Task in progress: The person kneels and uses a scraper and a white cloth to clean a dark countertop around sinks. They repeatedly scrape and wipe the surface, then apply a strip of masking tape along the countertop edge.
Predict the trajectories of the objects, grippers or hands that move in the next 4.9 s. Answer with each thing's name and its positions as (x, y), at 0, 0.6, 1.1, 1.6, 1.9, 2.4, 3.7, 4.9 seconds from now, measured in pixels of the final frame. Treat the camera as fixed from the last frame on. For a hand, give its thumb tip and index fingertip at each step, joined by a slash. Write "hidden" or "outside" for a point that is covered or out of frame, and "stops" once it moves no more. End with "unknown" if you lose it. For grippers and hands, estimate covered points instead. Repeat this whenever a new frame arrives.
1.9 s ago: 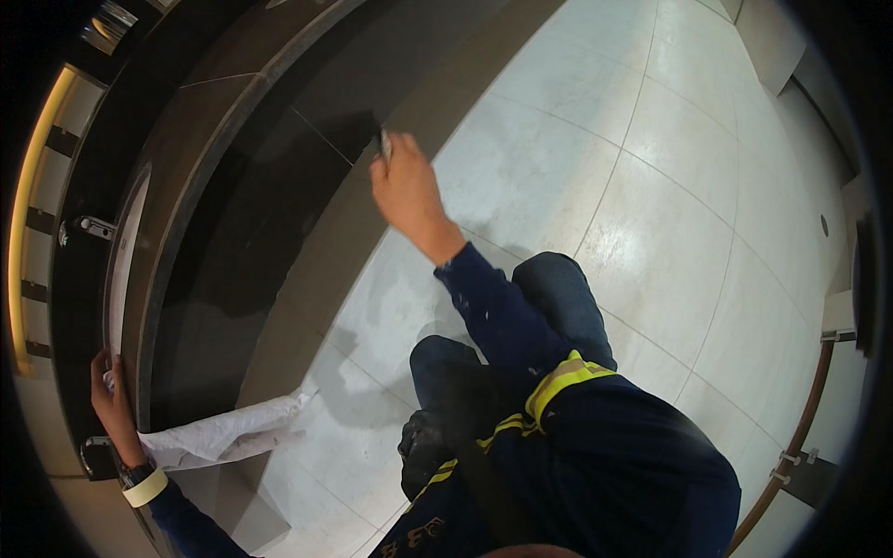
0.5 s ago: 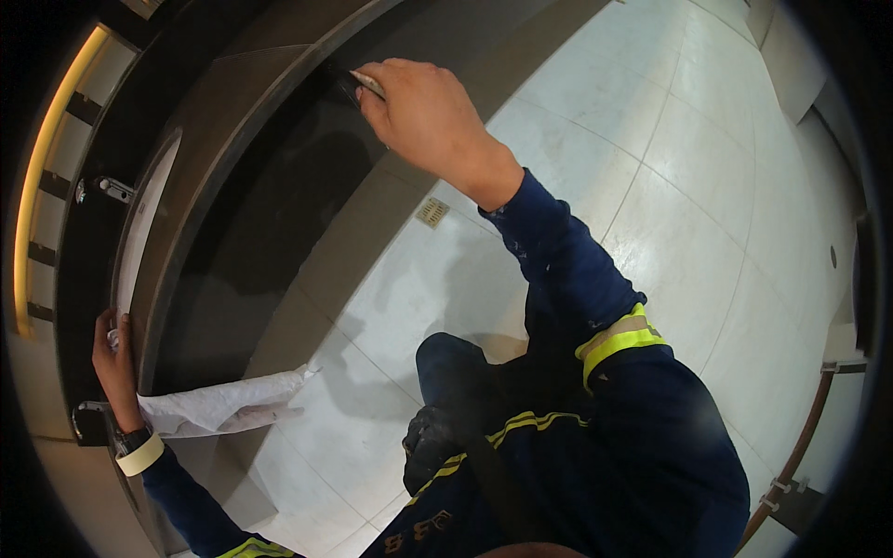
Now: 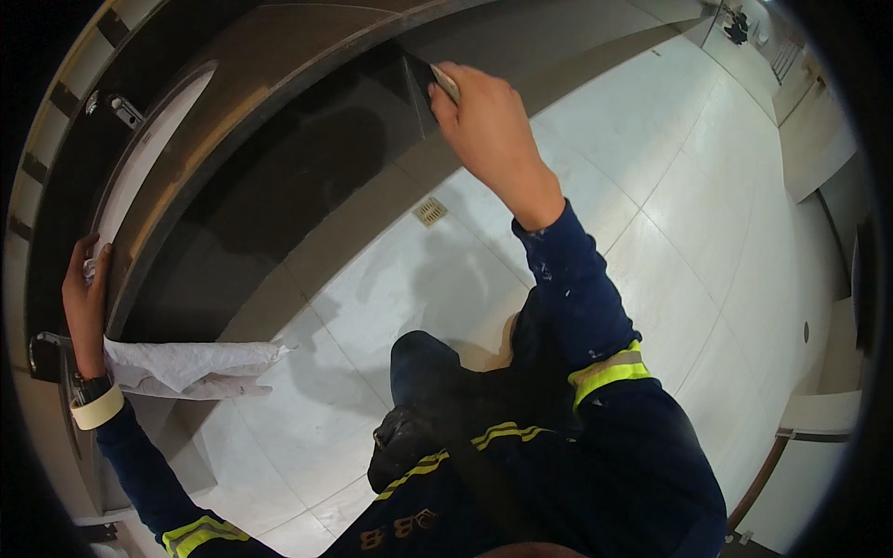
wide metal scraper with wooden handle: (434, 81) (477, 131) (464, 116) (558, 71) (558, 76) (540, 75) (332, 188) (301, 367)
white cloth: (184, 367) (178, 367) (179, 366) (183, 361) (183, 367) (177, 379) (179, 370) (206, 333)
left hand: (99, 248)/(91, 235) (101, 249)/(91, 236) (98, 250)/(90, 237) (100, 248)/(95, 235) (95, 257)/(90, 245) (86, 268)/(79, 255) (99, 243)/(89, 234) (118, 321)/(207, 216)
right hand: (436, 88)/(435, 80) (474, 129)/(472, 132) (466, 110)/(465, 106) (549, 74)/(554, 72) (556, 71)/(557, 73) (537, 71)/(541, 74) (338, 194)/(341, 184) (305, 374)/(306, 353)

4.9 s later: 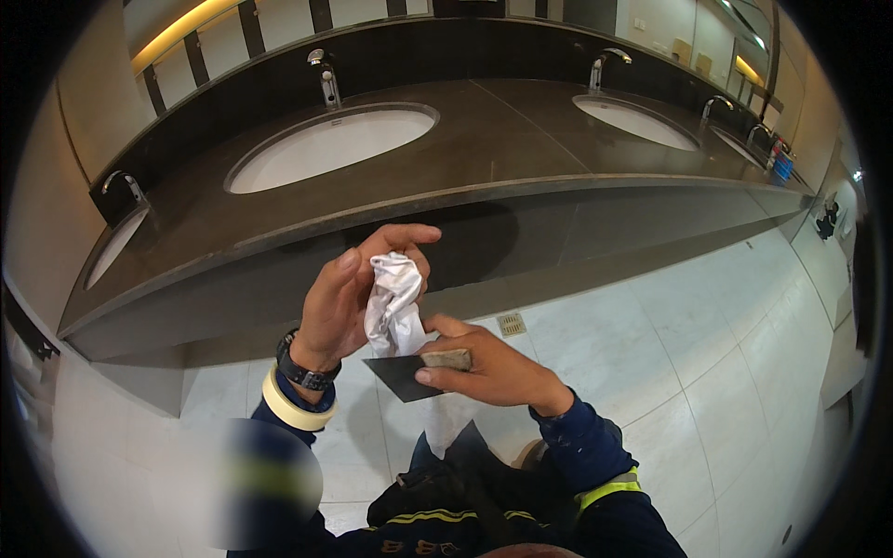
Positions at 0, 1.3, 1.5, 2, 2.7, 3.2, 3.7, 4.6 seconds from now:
wide metal scraper with wooden handle: (416, 372) (535, 242) (549, 43) (500, 104) (501, 103) (507, 103) (515, 99) (523, 246)
white cloth: (393, 304) (364, 354) (364, 287) (389, 322) (363, 351) (348, 368) (279, 304) (177, 257)
left hand: (344, 246)/(431, 234) (363, 358)/(362, 341) (413, 314)/(399, 291) (396, 320)/(384, 300) (396, 508)/(402, 496) (336, 363)/(335, 340) (300, 303)/(283, 288) (168, 220)/(152, 213)
right hand: (420, 378)/(421, 366) (544, 204)/(546, 196) (572, 42)/(580, 28) (498, 84)/(512, 98) (495, 85)/(512, 96) (502, 85)/(518, 95) (516, 81)/(532, 84) (532, 258)/(535, 245)

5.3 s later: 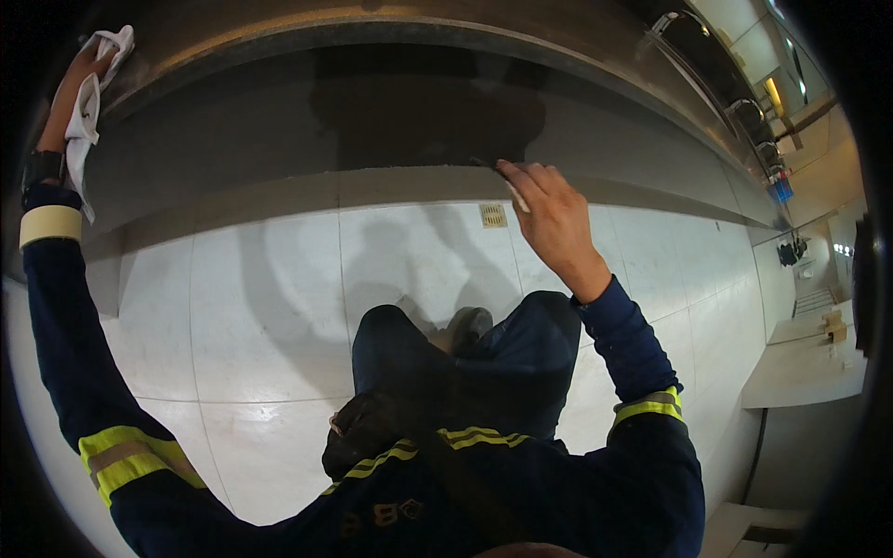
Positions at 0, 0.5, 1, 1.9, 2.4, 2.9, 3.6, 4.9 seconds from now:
wide metal scraper with wooden handle: (505, 181) (512, 182) (399, 178) (370, 174) (325, 193) (308, 200) (472, 174) (661, 115)
white cloth: (89, 105) (91, 114) (95, 126) (108, 160) (113, 150) (110, 135) (96, 113) hidden
right hand: (519, 195)/(506, 167) (509, 193)/(508, 165) (408, 194)/(393, 161) (385, 194)/(359, 159) (341, 198)/(309, 166) (315, 203)/(293, 177) (478, 182)/(484, 182) (635, 125)/(636, 96)

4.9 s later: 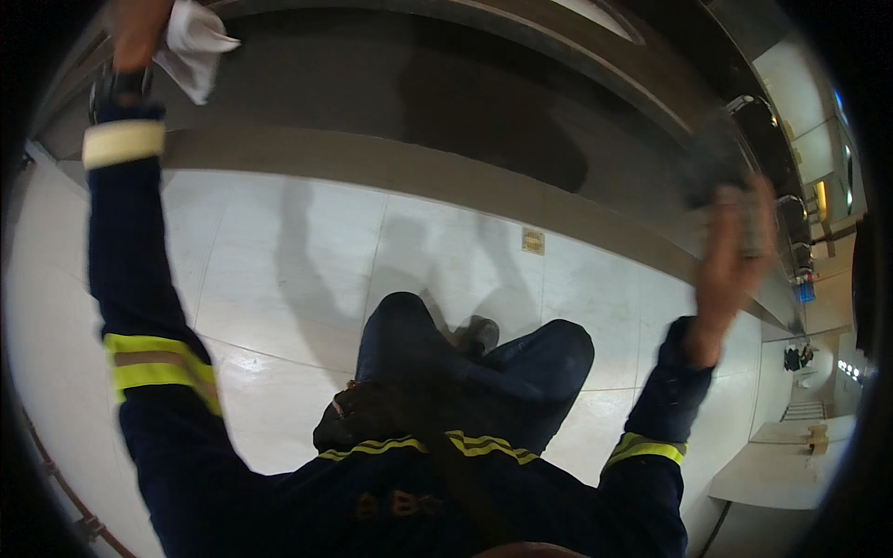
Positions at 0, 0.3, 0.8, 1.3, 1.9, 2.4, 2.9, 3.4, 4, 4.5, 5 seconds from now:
wide metal scraper with wooden handle: (726, 184) (757, 144) (759, 150) (759, 152) (700, 303) (643, 241) (615, 234) (629, 193) (695, 224) (691, 214) (597, 169)
white cloth: hidden (336, 144) (498, 187) (494, 173) (546, 193) (373, 130) outside outside outside outside outside
right hand: (703, 187)/(709, 162) (764, 143)/(756, 143) (769, 152)/(755, 160) (772, 155)/(760, 153) (719, 306)/(709, 297) (639, 247)/(640, 227) (613, 231)/(619, 219) (625, 211)/(657, 193) (678, 225)/(697, 216) (657, 214)/(687, 200) (602, 189)/(630, 167)

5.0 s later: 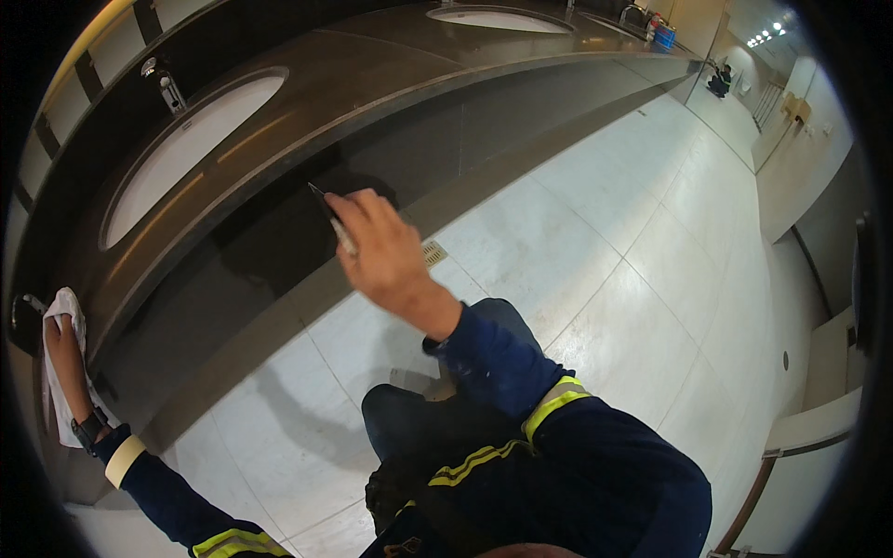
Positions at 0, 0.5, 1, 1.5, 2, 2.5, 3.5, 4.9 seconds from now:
wide metal scraper with wooden handle: (333, 220) (508, 127) (537, 146) (536, 119) (400, 188) (255, 306) (330, 406) (268, 547)
white cloth: (64, 338) (69, 335) (64, 339) (71, 329) (58, 377) (65, 389) (66, 361) (72, 467)
left hand: (62, 311)/(57, 305) (66, 308)/(61, 300) (61, 315)/(55, 307) (68, 308)/(61, 297) (74, 286)/(70, 294) (68, 291)/(63, 297) (74, 356)/(69, 353) (75, 430)/(73, 431)
right hand: (355, 225)/(353, 187) (508, 121)/(506, 122) (538, 145)/(538, 139) (526, 113)/(524, 117) (406, 192)/(406, 185) (264, 323)/(231, 307) (341, 410)/(329, 409) (256, 547)/(268, 536)

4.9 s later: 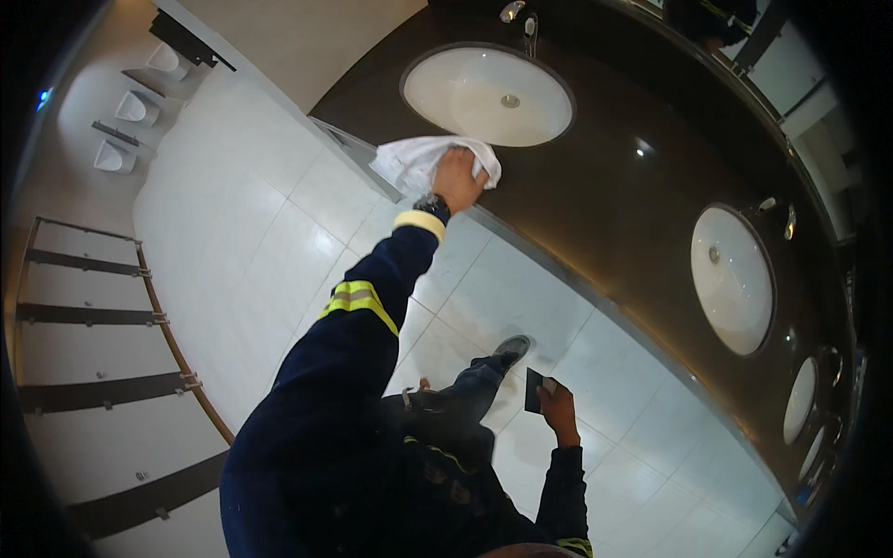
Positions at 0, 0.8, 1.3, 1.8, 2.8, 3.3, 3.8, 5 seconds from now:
wide metal scraper with wooden handle: (540, 392) (475, 360) (491, 294) (578, 316) (572, 298) (507, 242) (544, 271) (542, 275)
white cloth: (426, 162) (368, 98) (373, 37) (363, 36) (374, 48) (371, 47) (371, 46) (367, 56)
left hand: (488, 171)/(476, 158) (379, 105)/(374, 90) (373, 43)/(376, 28) (372, 37)/(370, 23) (392, 49)/(392, 32) (387, 50)/(385, 34) (387, 47)/(386, 33) (393, 56)/(393, 37)
right hand: (539, 389)/(541, 385) (479, 361)/(477, 358) (487, 301)/(495, 294) (578, 321)/(587, 320) (564, 291)/(581, 293) (495, 247)/(511, 249) (525, 263)/(542, 267) (540, 272)/(550, 272)

